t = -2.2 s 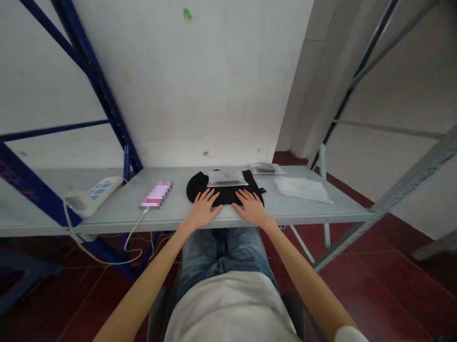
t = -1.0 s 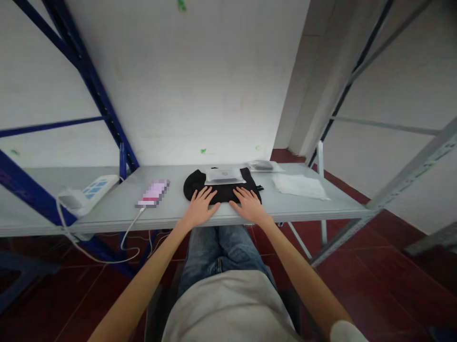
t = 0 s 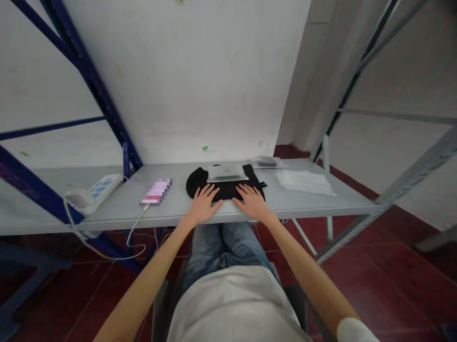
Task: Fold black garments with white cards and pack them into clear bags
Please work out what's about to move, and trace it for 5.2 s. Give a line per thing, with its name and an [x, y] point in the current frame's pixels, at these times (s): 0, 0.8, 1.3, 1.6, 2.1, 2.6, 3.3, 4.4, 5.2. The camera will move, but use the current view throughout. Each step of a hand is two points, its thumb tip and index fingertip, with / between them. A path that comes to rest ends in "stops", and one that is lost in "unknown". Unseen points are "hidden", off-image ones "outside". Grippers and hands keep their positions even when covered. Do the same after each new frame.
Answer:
clear bag containing a folded black garment: [226, 172] [226, 172] [226, 172] [226, 172] [226, 172] [226, 172] [226, 172] [226, 163] [262, 160]
right hand: [234, 198]/[235, 187] [234, 198]/[235, 187] [234, 198]/[235, 187] [234, 198]/[235, 187] [233, 198]/[235, 187] [233, 198]/[235, 187] [235, 198]/[235, 187] [234, 169]/[226, 161] [273, 164]/[266, 157]

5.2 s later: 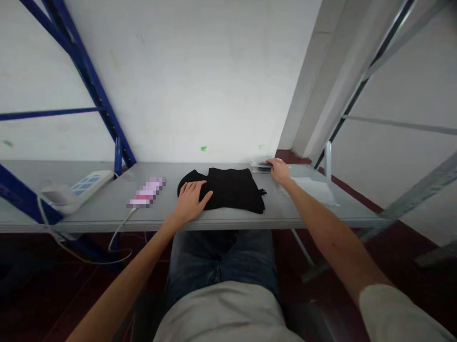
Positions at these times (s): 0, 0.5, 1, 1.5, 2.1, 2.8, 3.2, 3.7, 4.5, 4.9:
black garment: [224, 187] [224, 187] [234, 183] [227, 189] [211, 191] [210, 195] [215, 190] [216, 191] [216, 184] [221, 183]
left hand: [211, 192]/[208, 183] [210, 171]/[210, 166] [212, 169]/[213, 166] [197, 180]/[201, 178] [198, 180]/[202, 174] [188, 197]/[187, 200] [191, 202]/[189, 202] [189, 196]/[192, 196] [188, 180]/[181, 183] [188, 175]/[180, 181]
right hand: [274, 169]/[267, 162] [252, 168]/[247, 165] [249, 170]/[245, 169] [252, 186]/[247, 185] [245, 199]/[239, 195] [260, 195]/[254, 197] [254, 182]/[251, 185] [257, 195]/[254, 198] [253, 174]/[252, 172] [199, 183]/[205, 172]

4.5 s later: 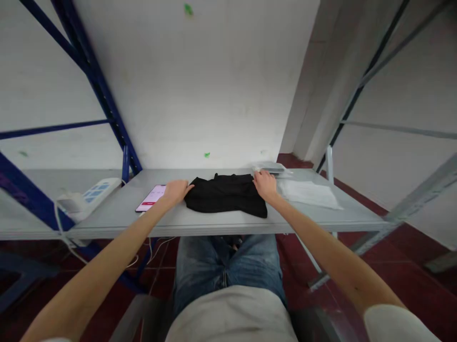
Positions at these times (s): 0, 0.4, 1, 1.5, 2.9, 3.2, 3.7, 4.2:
black garment: [225, 191] [228, 190] [230, 190] [238, 190] [225, 180] [233, 183] [232, 192] [230, 193]
left hand: [193, 186]/[186, 189] [193, 181]/[186, 187] [196, 175]/[191, 176] [239, 183]/[236, 174] [232, 188]/[213, 174] [226, 195]/[226, 184] [226, 198]/[231, 193] [225, 201]/[231, 194]
right hand: [256, 179]/[255, 177] [204, 189]/[210, 178] [197, 199]/[209, 183] [247, 180]/[247, 179] [219, 172]/[223, 173] [238, 178]/[235, 177] [237, 184]/[234, 178] [234, 189]/[234, 182]

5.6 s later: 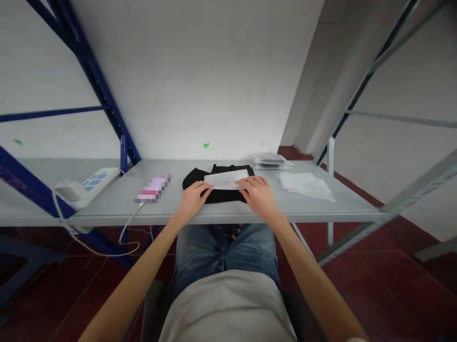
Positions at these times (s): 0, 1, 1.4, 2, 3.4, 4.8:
black garment: [226, 193] [226, 193] [226, 193] [226, 193] [240, 185] [231, 182]
clear plastic bag: [226, 180] [226, 178] [228, 178] [226, 181] [218, 174] [217, 179]
left hand: [211, 189]/[213, 189] [216, 187]/[217, 187] [204, 186]/[204, 186] [214, 194]/[213, 195] [208, 190]/[217, 179] [220, 197]/[222, 180]
right hand: [241, 190]/[234, 185] [244, 182]/[240, 181] [255, 178]/[250, 177] [249, 181]/[246, 181] [247, 182]/[247, 180] [226, 182]/[234, 176]

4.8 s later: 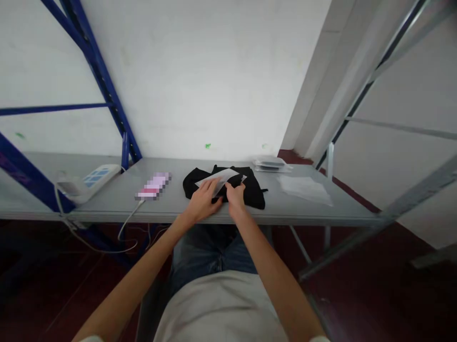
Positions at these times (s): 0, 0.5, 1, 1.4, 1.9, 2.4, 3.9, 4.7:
black garment: [232, 182] [227, 183] [224, 181] [224, 180] [220, 180] [231, 180] [228, 173] [228, 173]
clear plastic bag: [218, 180] [224, 180] [224, 180] [224, 179] [220, 179] [229, 179] [228, 172] [228, 172]
left hand: [220, 197]/[223, 180] [214, 192]/[219, 186] [212, 185]/[217, 182] [215, 185]/[220, 182] [207, 179]/[204, 177] [202, 183]/[203, 174] [219, 201]/[221, 191] [219, 202]/[219, 189]
right hand: [227, 183]/[235, 177] [238, 191]/[239, 179] [233, 186]/[234, 184] [232, 186]/[232, 186] [226, 187]/[228, 182] [204, 187]/[202, 185] [232, 199]/[234, 188] [229, 202]/[235, 188]

